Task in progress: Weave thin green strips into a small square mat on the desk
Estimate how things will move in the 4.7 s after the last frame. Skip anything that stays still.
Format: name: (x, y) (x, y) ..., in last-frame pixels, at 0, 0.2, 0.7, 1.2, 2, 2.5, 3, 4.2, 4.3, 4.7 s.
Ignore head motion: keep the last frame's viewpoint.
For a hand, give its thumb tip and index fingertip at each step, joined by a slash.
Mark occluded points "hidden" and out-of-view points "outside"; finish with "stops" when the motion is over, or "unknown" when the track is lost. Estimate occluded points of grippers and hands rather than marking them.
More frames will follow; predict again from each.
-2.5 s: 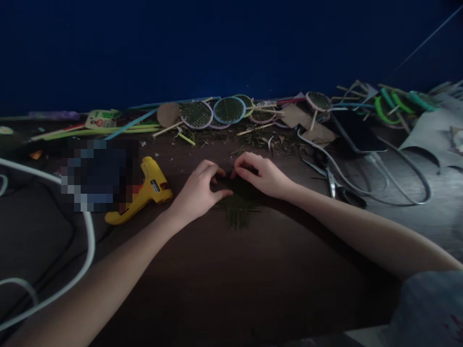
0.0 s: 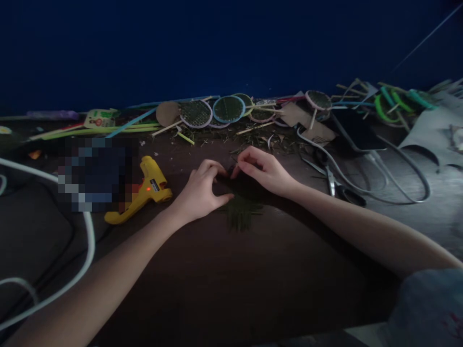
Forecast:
right hand: (240, 165)/(240, 168) (240, 168)/(240, 169) (239, 170)/(240, 172) (240, 172)/(240, 175) (243, 175)/(243, 179) (241, 176)/(240, 179) (240, 174)/(239, 179) (242, 167)/(240, 170) (244, 163)/(244, 168) (242, 168)/(246, 174)

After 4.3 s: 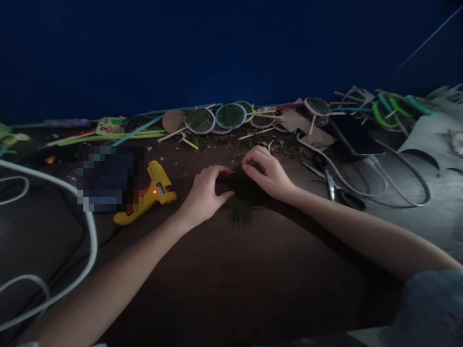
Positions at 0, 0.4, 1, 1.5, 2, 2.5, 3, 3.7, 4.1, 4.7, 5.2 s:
right hand: (246, 167)/(245, 171) (244, 172)/(247, 177) (244, 174)/(246, 178) (241, 182)/(246, 182) (242, 185)/(248, 186) (241, 183)/(250, 187) (242, 182)/(251, 185) (243, 182)/(251, 185) (243, 184)/(255, 186) (244, 191)/(255, 191) (242, 190)/(254, 190)

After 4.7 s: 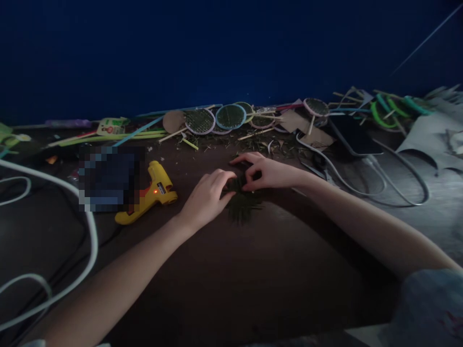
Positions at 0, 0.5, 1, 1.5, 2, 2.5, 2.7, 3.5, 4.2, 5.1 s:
left hand: (231, 193)/(235, 181) (231, 193)/(234, 184) (231, 193)/(234, 183) (230, 193)/(232, 186) (231, 193)/(231, 188) stops
right hand: (244, 191)/(254, 191) (242, 190)/(254, 190) (242, 189)/(254, 190) (243, 190)/(254, 190) (246, 185)/(249, 186) (250, 182)/(246, 186) (251, 181)/(246, 186) (249, 180)/(244, 183) (237, 181)/(233, 183) (237, 184)/(235, 179)

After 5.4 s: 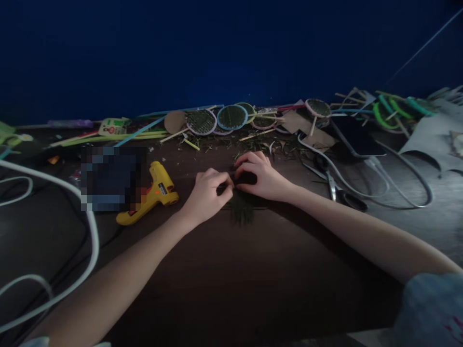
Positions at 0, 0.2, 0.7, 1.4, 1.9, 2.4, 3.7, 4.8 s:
left hand: (230, 187)/(231, 192) (230, 188)/(231, 191) (230, 188)/(230, 192) (230, 187)/(231, 192) (230, 187)/(231, 191) (230, 189)/(231, 192) (231, 190)/(233, 191) (235, 196)/(236, 190)
right hand: (238, 185)/(238, 181) (239, 185)/(240, 182) (239, 183)/(239, 178) (241, 185)/(237, 177) (243, 176)/(239, 176) (239, 184)/(238, 178) (239, 191)/(238, 192) (246, 171)/(243, 173)

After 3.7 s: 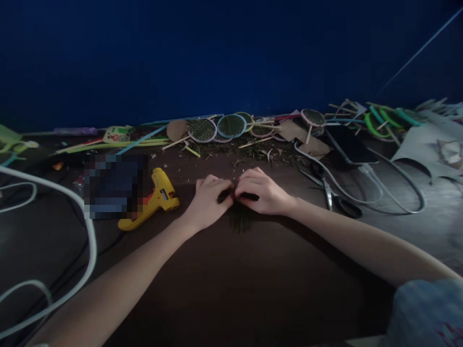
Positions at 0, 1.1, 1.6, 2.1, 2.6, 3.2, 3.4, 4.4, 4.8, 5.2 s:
left hand: (231, 196)/(233, 197) (235, 202)/(236, 196) (236, 202)/(231, 183) (236, 202)/(233, 185) (235, 202)/(233, 185) (236, 201)/(236, 187) (237, 201)/(235, 188) (233, 194)/(236, 196) stops
right hand: (239, 197)/(238, 197) (245, 178)/(242, 179) (245, 192)/(253, 194) (246, 194)/(255, 196) (246, 193)/(255, 197) (246, 194)/(254, 197) (247, 193)/(255, 196) (244, 189)/(242, 186) stops

